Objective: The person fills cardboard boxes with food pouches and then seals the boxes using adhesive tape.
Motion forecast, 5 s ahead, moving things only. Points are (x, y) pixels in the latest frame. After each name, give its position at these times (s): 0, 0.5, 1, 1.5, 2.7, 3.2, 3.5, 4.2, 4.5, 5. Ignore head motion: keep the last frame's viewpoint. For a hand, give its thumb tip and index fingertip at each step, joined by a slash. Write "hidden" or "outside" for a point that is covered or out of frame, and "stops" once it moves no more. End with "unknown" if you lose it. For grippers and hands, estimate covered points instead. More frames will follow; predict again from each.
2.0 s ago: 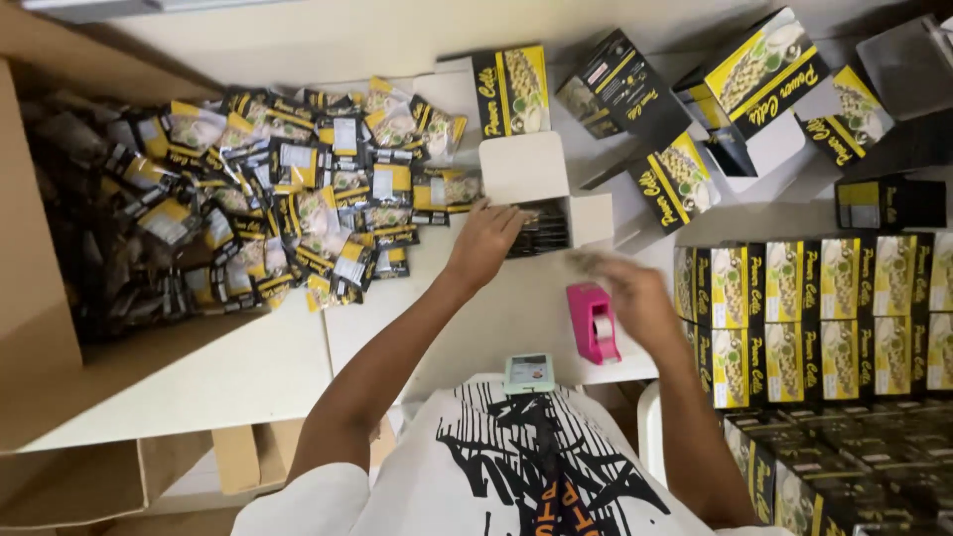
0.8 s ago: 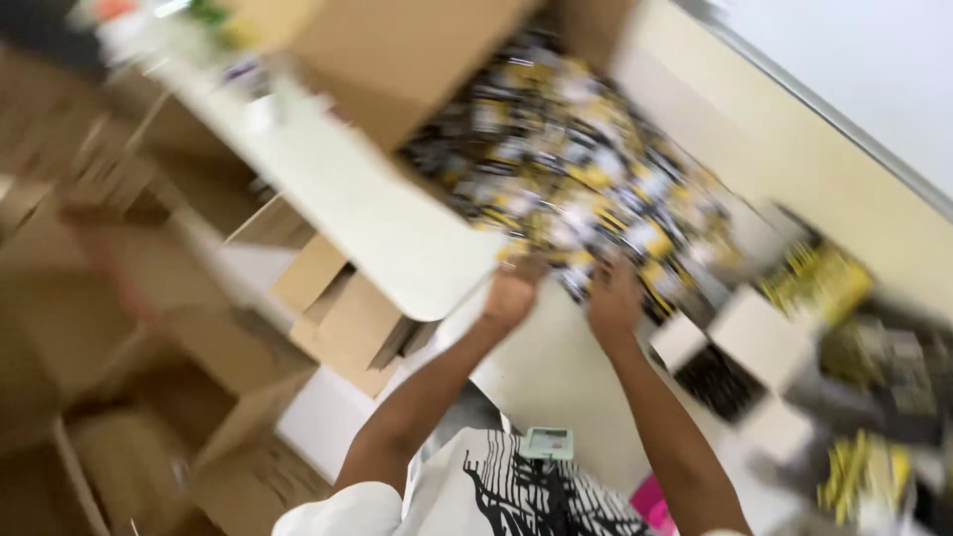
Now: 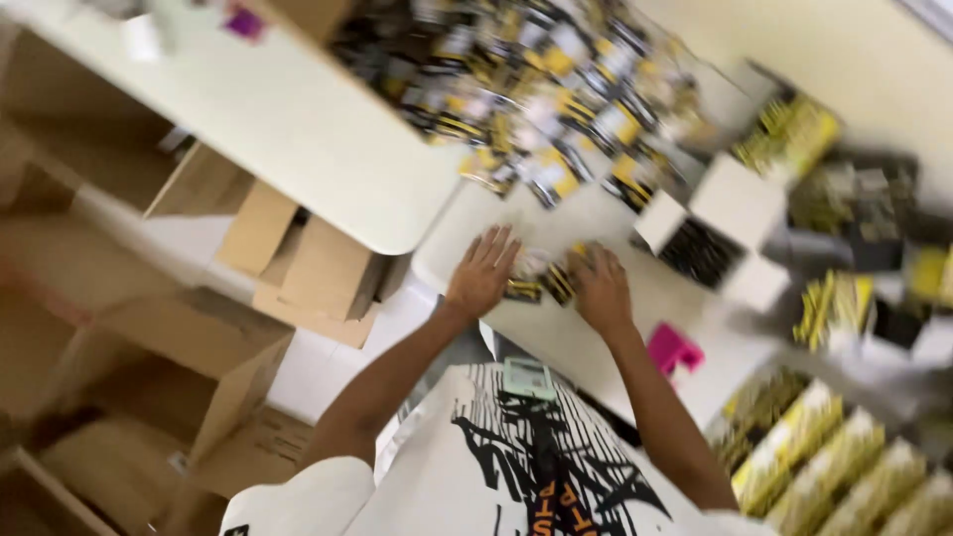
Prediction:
black and yellow Power Cells box: (701, 250) (701, 250) (701, 250) (701, 250) (724, 241) (737, 242) (739, 257) stops
black and yellow food pouch: (515, 283) (537, 272) (521, 304) (707, 243) hidden hidden hidden hidden hidden hidden
black and yellow food pouch: (563, 275) (605, 297) (601, 301) (612, 314) hidden hidden hidden hidden hidden hidden
black and yellow food pouch: (557, 174) (557, 174) (557, 174) (557, 174) (557, 174) (557, 174) (557, 174) (562, 183) (555, 197) (526, 317)
left hand: (505, 265)/(509, 242) (560, 295)/(558, 245) (504, 321)/(538, 302) (699, 243)/(712, 233) (693, 224)/(702, 223) (692, 213)/(707, 209) (558, 208)/(560, 203) (572, 223)/(574, 212) (584, 247)/(585, 197) (519, 342)/(549, 328)
right hand: (578, 279)/(577, 253) (591, 292)/(626, 277) (591, 306)/(626, 300) (622, 325)/(619, 318) (749, 251)/(739, 246) (769, 275)/(763, 250) (719, 294)/(732, 279) (705, 297)/(744, 270) (692, 319)/(727, 287) (601, 331)/(611, 304)

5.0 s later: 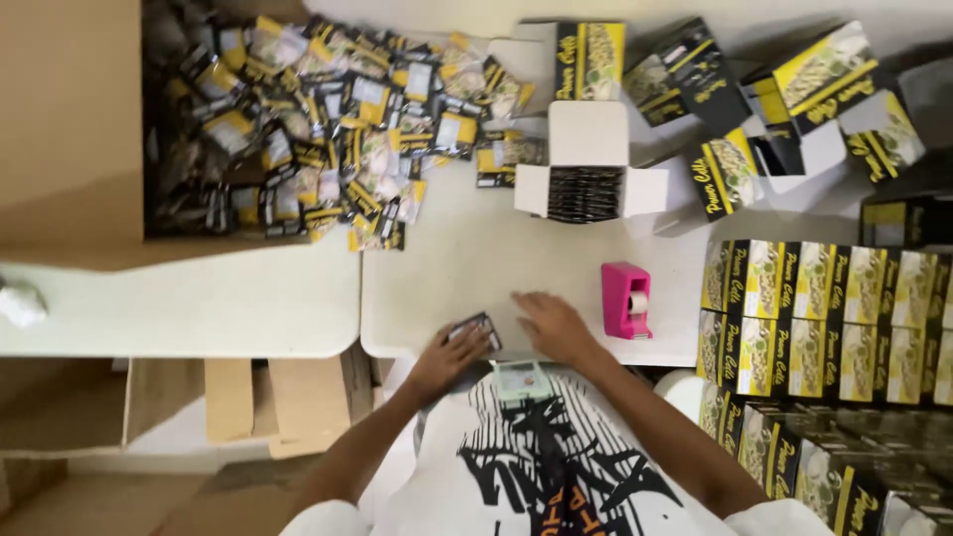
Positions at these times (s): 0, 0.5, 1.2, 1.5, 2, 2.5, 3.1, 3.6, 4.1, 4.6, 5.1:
black and yellow Power Cells box: (585, 191) (585, 191) (584, 179) (582, 175) (603, 169) (588, 187) (517, 290) (512, 291) stops
black and yellow food pouch: (474, 335) (587, 214) (587, 186) hidden hidden hidden hidden hidden hidden hidden hidden
left hand: (473, 364)/(489, 337) (571, 230)/(576, 221) (544, 202)/(538, 178) (567, 190)/(565, 173) (572, 181)/(582, 149) (571, 219)/(593, 160) (506, 322)/(524, 295) (507, 326)/(519, 298) (508, 327)/(519, 300) (505, 325)/(521, 301) (499, 323)/(512, 309)
right hand: (524, 318)/(518, 290) (581, 249)/(578, 213) (543, 216)/(573, 171) (572, 214)/(615, 156) (587, 218)/(615, 182) (615, 207)/(615, 158) (534, 324)/(531, 291) (529, 330)/(531, 294) (528, 329)/(528, 295) (526, 328)/(523, 300) (541, 327)/(520, 306)

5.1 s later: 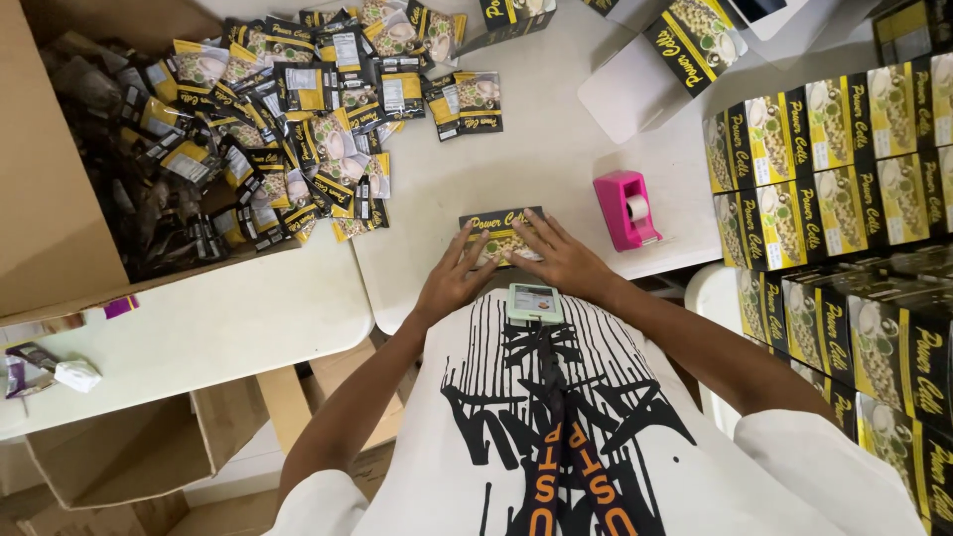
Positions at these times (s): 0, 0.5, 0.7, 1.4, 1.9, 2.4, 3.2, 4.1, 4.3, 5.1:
black and yellow Power Cells box: (500, 237) (499, 232) (495, 226) (474, 207) (474, 207) (474, 207) (552, 209) (566, 207) stops
strip of clear adhesive tape: hidden hidden hidden hidden (634, 232) (663, 256) (588, 252) (584, 233) (582, 234) hidden
left hand: (493, 275)/(499, 255) (477, 270)/(496, 250) (489, 266)/(500, 241) (615, 168)/(656, 147) (609, 166)/(639, 154) (606, 185)/(633, 156) (571, 243)/(584, 213) (574, 239)/(597, 219) (574, 237)/(596, 219) (578, 244)/(593, 218)
right hand: (535, 264)/(506, 250) (532, 267)/(507, 247) (534, 265)/(510, 241) (647, 206)/(646, 206) (634, 235)/(638, 243) (660, 269)/(660, 272) (588, 258)/(612, 228) (582, 242)/(624, 200) (581, 242)/(621, 201) (571, 266)/(623, 242)

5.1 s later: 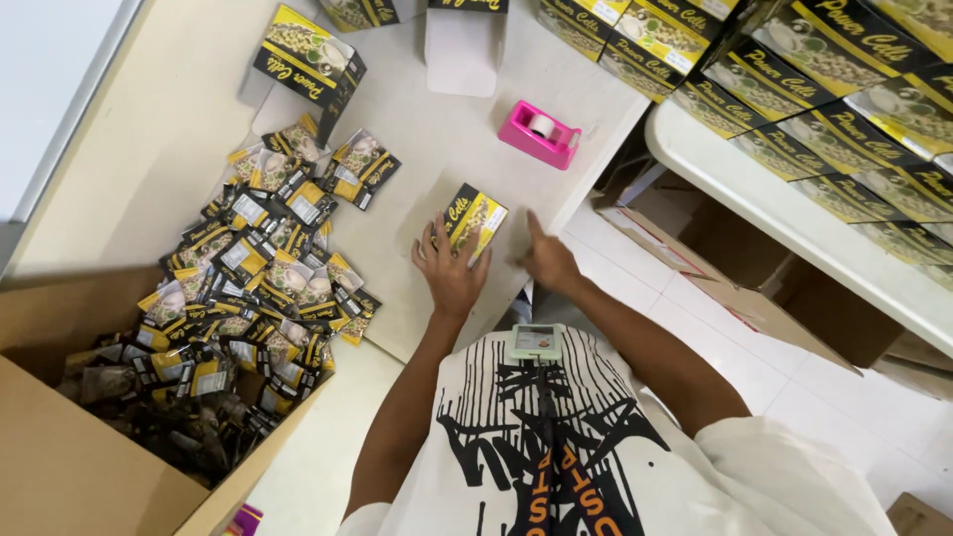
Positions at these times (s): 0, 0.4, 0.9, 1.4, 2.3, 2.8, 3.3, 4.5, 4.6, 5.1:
black and yellow Power Cells box: (471, 223) (482, 225) (481, 229) (498, 168) hidden hidden hidden hidden hidden hidden
black and yellow Power Cells box: hidden hidden hidden hidden hidden hidden hidden outside hidden (480, 240)
left hand: (491, 252)/(479, 227) (509, 257)/(467, 212) (495, 250)/(452, 226) (470, 196)/(463, 166) unknown
right hand: (515, 262)/(539, 207) (614, 302)/(630, 269) (651, 319)/(666, 310) (678, 276)/(688, 272) (727, 246)/(726, 253) unknown

